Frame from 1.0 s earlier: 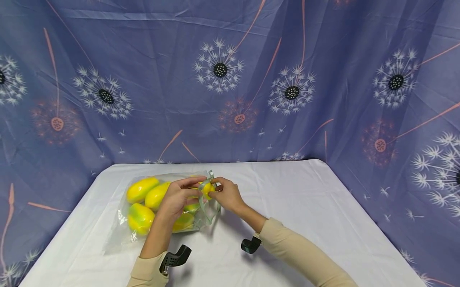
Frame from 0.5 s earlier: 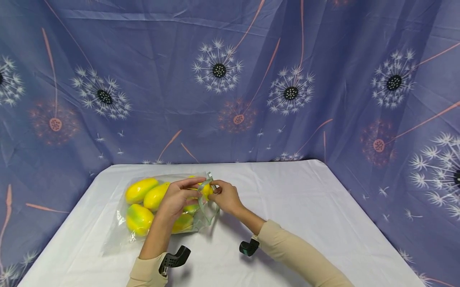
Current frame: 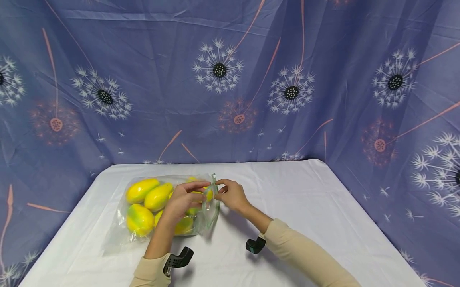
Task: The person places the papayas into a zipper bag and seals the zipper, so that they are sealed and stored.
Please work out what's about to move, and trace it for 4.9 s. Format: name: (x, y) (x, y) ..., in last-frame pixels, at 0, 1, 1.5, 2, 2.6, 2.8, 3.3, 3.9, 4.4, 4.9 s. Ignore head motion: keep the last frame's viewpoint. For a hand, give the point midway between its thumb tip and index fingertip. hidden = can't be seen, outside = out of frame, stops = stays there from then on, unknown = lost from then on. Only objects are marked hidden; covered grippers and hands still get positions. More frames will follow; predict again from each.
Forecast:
left hand: (207, 192) (217, 199) (217, 167) (218, 172) (216, 176) (217, 175) (217, 175) (216, 173) (216, 172) (211, 166)
right hand: (214, 191) (230, 188) (232, 186) (234, 186) (233, 185) (230, 183) (220, 179) (218, 178) (218, 181) (216, 193)

